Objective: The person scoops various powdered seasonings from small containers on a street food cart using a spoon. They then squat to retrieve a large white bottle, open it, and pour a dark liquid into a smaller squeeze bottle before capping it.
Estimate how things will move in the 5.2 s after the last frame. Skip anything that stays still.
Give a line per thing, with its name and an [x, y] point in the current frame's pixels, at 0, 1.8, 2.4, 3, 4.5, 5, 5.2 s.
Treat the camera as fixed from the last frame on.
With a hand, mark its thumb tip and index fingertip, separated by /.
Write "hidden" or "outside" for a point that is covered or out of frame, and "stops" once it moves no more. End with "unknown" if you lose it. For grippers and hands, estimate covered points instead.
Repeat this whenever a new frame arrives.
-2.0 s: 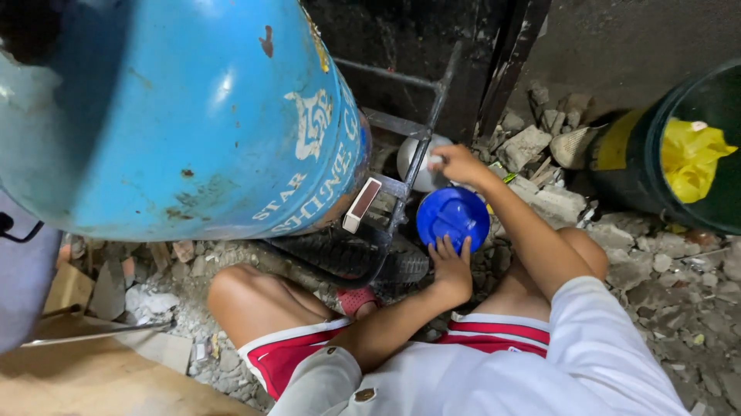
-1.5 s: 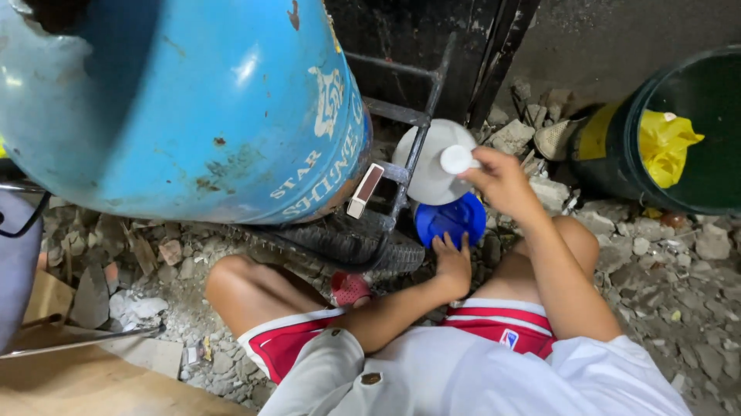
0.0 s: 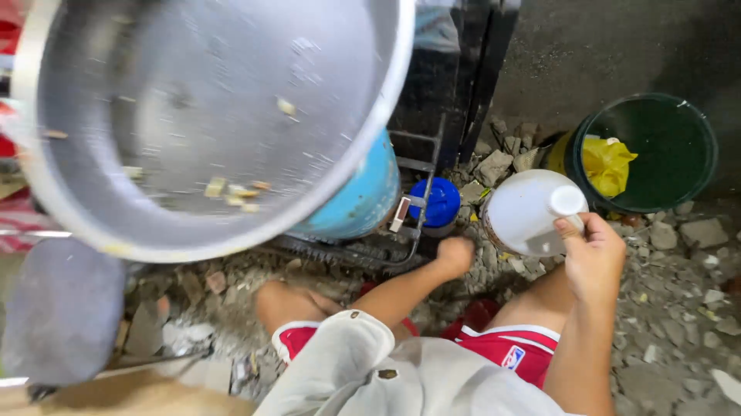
large white plastic jug: [533, 213] outside outside outside outside stops
white jug cap: [566, 201] hidden outside outside outside stops
clear squeeze bottle: hidden hidden hidden outside [22, 119] [93, 135] [93, 142]
blue nozzle cap with strap: hidden hidden hidden outside [35, 55] [23, 39] [22, 55]
left hand: [463, 256]/[464, 256] [74, 258]/[80, 232] [64, 212]/[44, 151] outside unknown

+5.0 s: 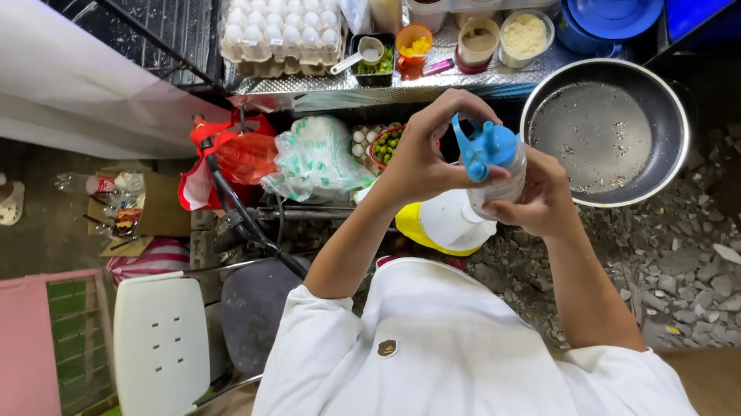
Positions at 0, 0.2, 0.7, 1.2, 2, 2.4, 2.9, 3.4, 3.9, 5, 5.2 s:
clear squeeze bottle: [497, 183] [501, 185] [517, 189] [521, 137] [490, 103] [502, 99] [584, 159] [613, 219] [592, 217] [504, 227] [422, 228]
blue nozzle cap with strap: [490, 150] [494, 159] [526, 151] [530, 87] [485, 72] [459, 65] [398, 95] [324, 113] [330, 87] [318, 67] [318, 67]
left hand: [508, 185]/[498, 128] [515, 208]/[488, 149] [553, 211]/[604, 145] [586, 121]/[584, 74] [493, 106]/[464, 27] [471, 79]/[429, 44] [404, 92]/[390, 92] [328, 111]/[313, 100] [332, 89]/[325, 75] [396, 195]/[393, 145] [395, 219]/[387, 162]
right hand: [488, 209]/[489, 169] [498, 221]/[496, 183] [542, 198]/[506, 147] [527, 161]/[526, 110] [465, 128]/[493, 102] [462, 120]/[500, 84] [527, 152]/[577, 126] [556, 191]/[602, 170] [539, 189]/[583, 164] [420, 196]/[472, 151] [377, 216]/[404, 161]

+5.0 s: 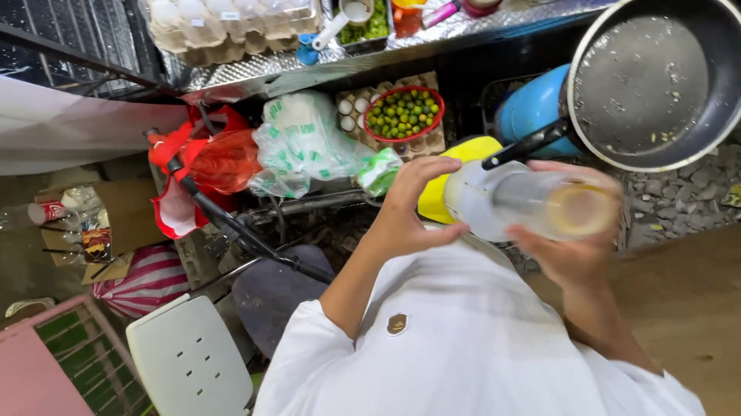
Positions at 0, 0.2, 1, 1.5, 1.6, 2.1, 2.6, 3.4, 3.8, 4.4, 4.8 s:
large white plastic jug: [480, 199] [480, 199] [496, 197] [488, 187] [487, 187] [490, 191] [489, 194] [490, 192] [482, 202] [468, 218] [460, 230]
white jug cap: [546, 211] [546, 211] [542, 203] [531, 200] [528, 202] [529, 207] [528, 211] [617, 191] [546, 187] [486, 173] [499, 192]
clear squeeze bottle: [553, 206] [474, 227] [565, 270] [570, 238] [566, 239] [572, 244] [578, 249] [573, 246] [547, 264] [531, 276] [525, 292]
left hand: [464, 225]/[452, 165] [479, 265]/[455, 195] [568, 294]/[552, 252] [568, 256]/[564, 217] [566, 258]/[559, 221] [574, 264]/[567, 222] [576, 268]/[557, 237] [563, 273]/[559, 231] [549, 284]/[541, 247] [542, 300]/[523, 261] [537, 315]/[516, 274]
right hand: [504, 231]/[567, 170] [453, 260]/[477, 191] [530, 223]/[559, 201] [525, 217]/[548, 204] [532, 216]/[538, 203] [542, 214]/[548, 208] [538, 224]/[547, 210] [606, 209]/[615, 193] [536, 196]/[558, 191] [480, 185]/[492, 160] [522, 235]/[504, 233]

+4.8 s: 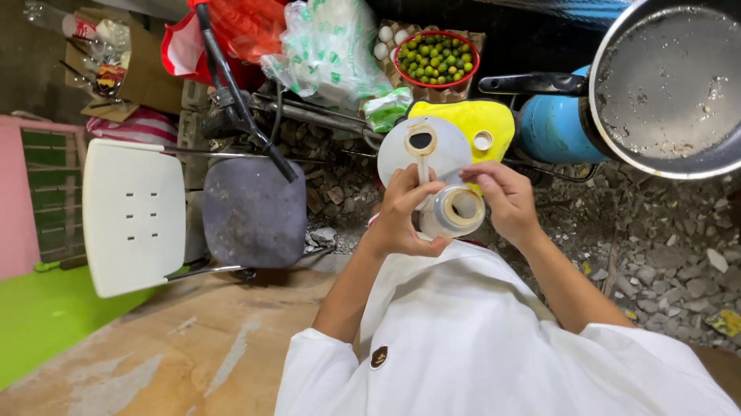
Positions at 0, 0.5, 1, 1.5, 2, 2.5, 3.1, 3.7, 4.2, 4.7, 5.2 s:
large white plastic jug: [424, 154] [423, 143] [427, 135] [535, 239] [605, 346] [671, 396] [683, 399] [687, 408] [689, 414] outside outside
clear squeeze bottle: [452, 211] [446, 206] [422, 212] [453, 200] [526, 232] [530, 243] [526, 245] [527, 254] [528, 260] stops
left hand: [453, 241]/[450, 189] [437, 236]/[443, 188] [408, 244]/[439, 189] [434, 236]/[467, 181] [508, 257]/[542, 213] [516, 267]/[546, 225] [513, 269]/[542, 227] [509, 273]/[541, 236] [509, 279]/[541, 243] stops
right hand: [479, 172]/[464, 167] [438, 185]/[444, 173] [431, 175]/[441, 176] [556, 266]/[557, 267] [590, 319]/[618, 308] [599, 321]/[620, 302] [598, 321]/[618, 309] [600, 330]/[621, 346] [596, 337]/[622, 359] [594, 340]/[624, 367] [598, 339]/[622, 361]

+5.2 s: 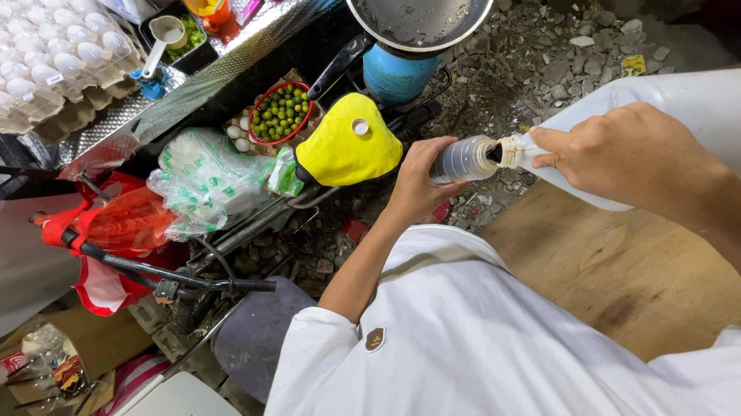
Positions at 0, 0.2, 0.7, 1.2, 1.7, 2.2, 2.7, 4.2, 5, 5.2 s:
large white plastic jug: [639, 135] [635, 135] [637, 134] [637, 133] [634, 127] [623, 120] [616, 117] [617, 125] [544, 147] [549, 138]
clear squeeze bottle: [463, 161] [464, 160] [465, 158] [464, 158] [460, 157] [453, 155] [448, 153] [449, 157] [448, 148] [440, 142]
left hand: [468, 183]/[457, 141] [468, 183]/[457, 142] [469, 184]/[458, 140] [467, 181]/[456, 139] [463, 181]/[453, 138] [458, 178]/[445, 137] [453, 178]/[440, 136] [456, 181]/[441, 140] [464, 171]/[439, 130] [460, 162]/[428, 125]
right hand: [545, 153]/[571, 148] [546, 156]/[571, 149] [547, 153]/[575, 148] [543, 153]/[571, 145] [538, 150]/[568, 143] [529, 146]/[559, 139] [522, 145]/[555, 137] [521, 149]/[553, 137] [538, 139]/[538, 114] [564, 120]/[573, 93]

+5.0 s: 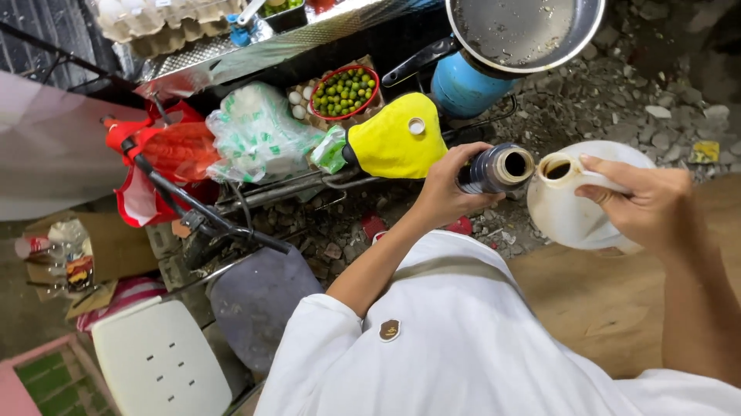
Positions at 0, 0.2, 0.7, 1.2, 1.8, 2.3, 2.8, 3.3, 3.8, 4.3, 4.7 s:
large white plastic jug: [588, 196] [596, 190] [607, 189] [580, 237] [540, 290] [536, 278] [539, 260] [523, 195] [509, 146] [528, 141] [537, 143]
white jug cap: [417, 126] [417, 126] [417, 126] [417, 126] [417, 126] [417, 126] [417, 126] [450, 118] [506, 105] [514, 108] [518, 112]
clear squeeze bottle: [494, 169] [488, 160] [357, 114] [340, 12] outside outside outside stops
left hand: [503, 195]/[492, 149] [503, 185]/[483, 141] [391, 127]/[353, 99] [357, 15]/outside outside outside [355, 9]/[342, 1] [422, 137]/[423, 121] [510, 116]/[503, 100] [523, 124]/[511, 110] [526, 124]/[519, 108]
right hand: [585, 187]/[593, 162] [617, 177]/[634, 153] [635, 178]/[641, 187] [615, 238]/[611, 249] [573, 298]/[561, 307] [565, 290]/[551, 298] [569, 271]/[562, 280] [542, 200]/[546, 208] [505, 144]/[517, 154] [511, 139]/[527, 149] [520, 138]/[537, 148]

